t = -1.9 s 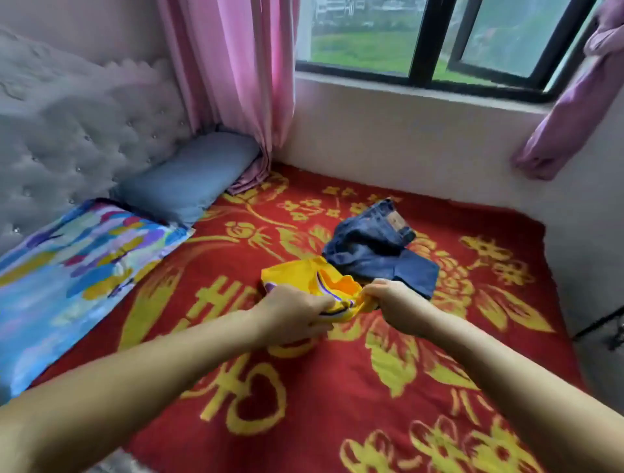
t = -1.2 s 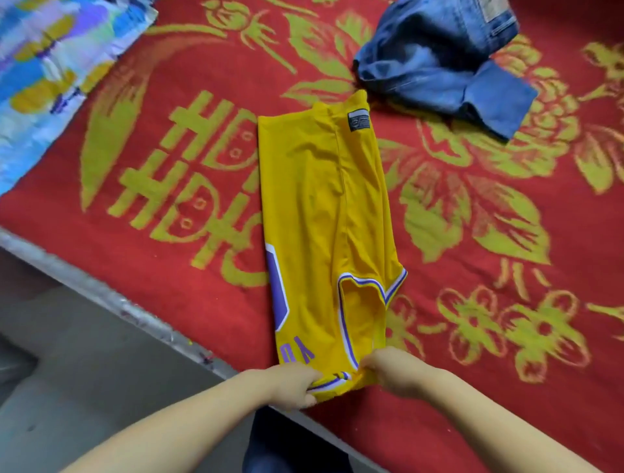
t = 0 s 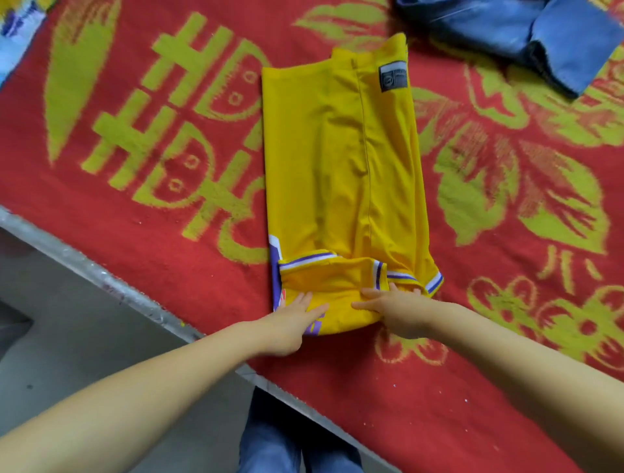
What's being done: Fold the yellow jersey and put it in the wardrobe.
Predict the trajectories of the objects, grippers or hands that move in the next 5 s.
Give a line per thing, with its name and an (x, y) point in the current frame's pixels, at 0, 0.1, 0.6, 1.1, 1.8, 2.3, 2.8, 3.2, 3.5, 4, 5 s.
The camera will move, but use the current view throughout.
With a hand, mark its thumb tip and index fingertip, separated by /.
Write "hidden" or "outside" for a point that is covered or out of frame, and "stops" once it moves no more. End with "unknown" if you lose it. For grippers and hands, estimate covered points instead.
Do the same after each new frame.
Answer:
yellow jersey: (346, 195) (346, 227) (344, 220) (345, 217) (344, 219) (345, 218) (345, 211) (344, 258) (339, 229) (338, 229) (37, 242)
left hand: (286, 328)/(325, 302) (282, 352)/(313, 349) (271, 223)/(271, 203) (298, 276)/(271, 256) (287, 260)/(266, 231) (323, 326)/(321, 275) (275, 301)/(304, 266) (270, 305)/(270, 313) (261, 193)/(274, 197) (308, 285)/(318, 233) outside
right hand: (384, 321)/(357, 306) (386, 347)/(374, 344) (380, 222)/(378, 195) (355, 311)/(353, 260) (339, 299)/(346, 254) (362, 323)/(350, 274) (403, 296)/(371, 260) (430, 289)/(414, 307) (398, 177)/(382, 168) (376, 276)/(350, 227) (147, 194)/(44, 168)

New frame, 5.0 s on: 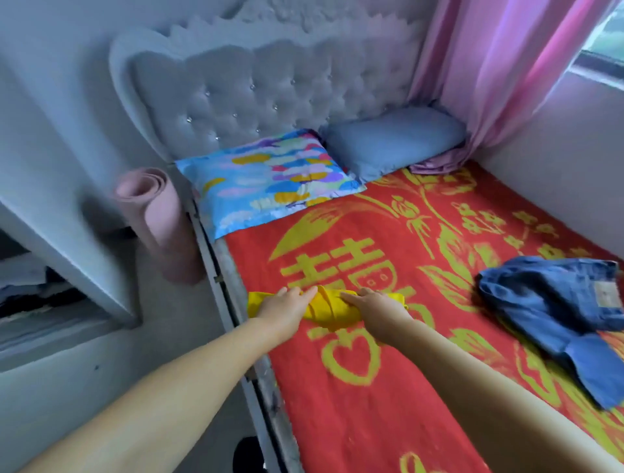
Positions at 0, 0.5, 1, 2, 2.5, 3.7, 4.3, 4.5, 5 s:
yellow jersey: (327, 306) (40, 338) outside outside outside outside outside outside hidden
left hand: (283, 306)/(314, 279) outside/(13, 314) outside outside outside outside outside outside outside
right hand: (366, 312)/(339, 288) (97, 314)/(60, 308) outside outside outside outside outside outside (9, 220)/(27, 225)

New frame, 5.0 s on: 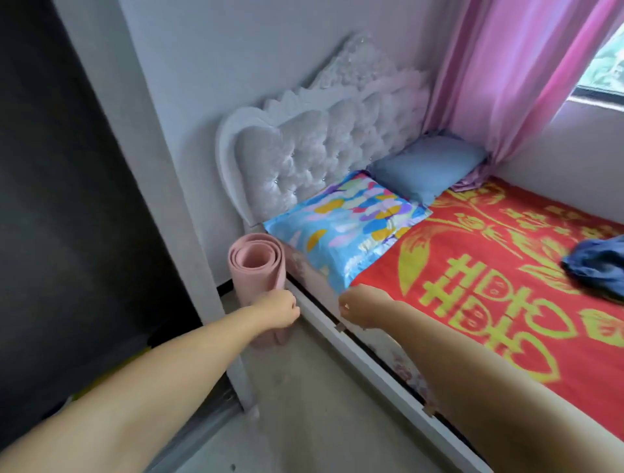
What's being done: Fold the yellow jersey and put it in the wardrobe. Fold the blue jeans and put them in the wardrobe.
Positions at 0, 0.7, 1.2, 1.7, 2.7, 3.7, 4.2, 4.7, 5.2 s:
blue jeans: (600, 265) (600, 265) (600, 265) (600, 265) (621, 290) outside outside outside outside
left hand: (296, 307)/(287, 315) (546, 290)/(533, 291) (613, 293)/(601, 294) (613, 313)/(606, 321) (605, 291)/(598, 287) outside outside outside outside
right hand: (347, 307)/(347, 309) outside outside outside (607, 349)/(613, 344) outside outside outside outside

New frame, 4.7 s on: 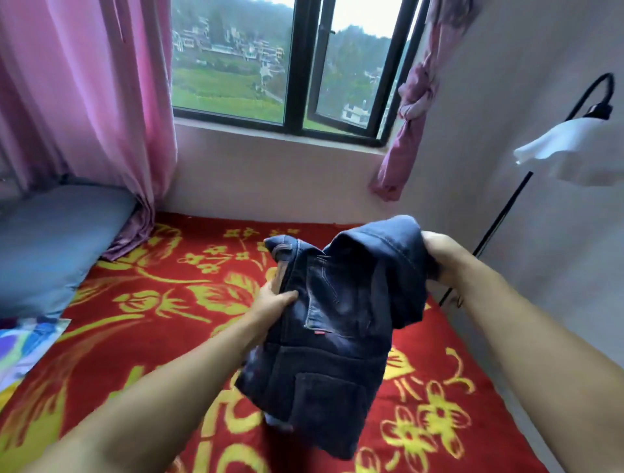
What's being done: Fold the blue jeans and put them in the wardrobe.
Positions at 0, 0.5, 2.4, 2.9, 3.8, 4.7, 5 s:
blue jeans: (336, 327) (273, 329) (173, 296) (289, 405) (319, 442) (294, 426) (298, 436)
left hand: (296, 296)/(294, 285) (302, 264)/(306, 224) (329, 200)/(290, 218) outside outside (201, 444)/(211, 430) outside
right hand: (404, 238)/(398, 245) (343, 236)/(334, 226) (330, 150)/(321, 149) (432, 405)/(421, 409) (444, 409)/(449, 398) outside/(320, 470) outside

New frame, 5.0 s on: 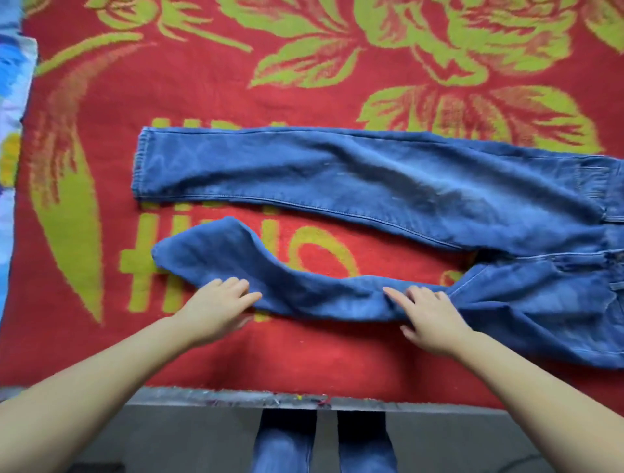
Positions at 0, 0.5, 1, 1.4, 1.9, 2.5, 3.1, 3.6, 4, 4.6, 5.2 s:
blue jeans: (400, 234) (407, 228) (383, 259) (364, 255) (342, 253) (343, 275) (373, 295) (430, 293) (441, 300) (443, 305) (400, 300)
left hand: (238, 322)/(253, 295) (261, 241)/(268, 238) (210, 336)/(209, 294) (195, 258)/(198, 255) (202, 146)/(212, 119) (169, 249)/(163, 247) (219, 318)/(225, 314) (504, 278)/(508, 257) (465, 354)/(498, 332) (397, 355)/(410, 340) (204, 323)/(185, 309)
right hand: (400, 323)/(388, 283) (412, 299)/(418, 289) (376, 329)/(368, 315) (387, 258)/(387, 252) (376, 147)/(369, 119) (396, 240)/(407, 228) (434, 302)/(413, 290) outside outside/(599, 346) outside (394, 338)/(373, 308)

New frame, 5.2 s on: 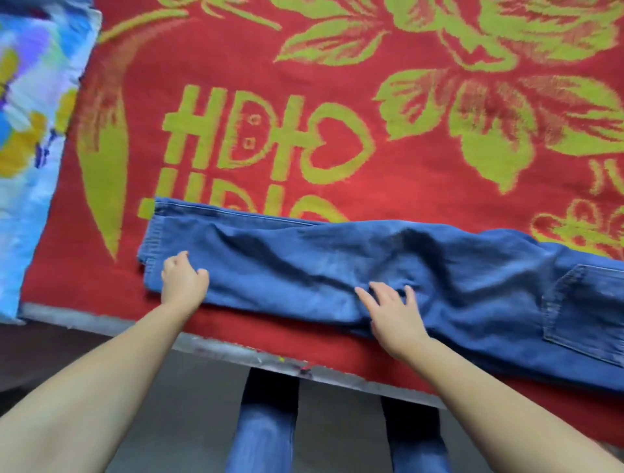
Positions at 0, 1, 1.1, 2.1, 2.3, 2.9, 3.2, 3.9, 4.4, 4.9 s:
blue jeans: (390, 278) (307, 262) (305, 260) (299, 260) (297, 258) (410, 281) (415, 283) (517, 304) (516, 309) (555, 319)
left hand: (198, 272)/(183, 257) (144, 211)/(136, 216) (133, 217)/(124, 227) (135, 229)/(146, 205) (191, 244)/(198, 199) (287, 266)/(282, 235) (268, 270)/(246, 237) (417, 306)/(411, 261) (399, 293)/(375, 250) (448, 244)/(455, 264)
right hand: (378, 315)/(361, 284) (292, 321)/(298, 274) (286, 313)/(297, 268) (211, 294)/(220, 258) (193, 208)/(204, 212) (352, 253)/(371, 239) (330, 297)/(348, 263) (494, 266)/(493, 266) (465, 302)/(484, 272) (411, 310)/(477, 273)

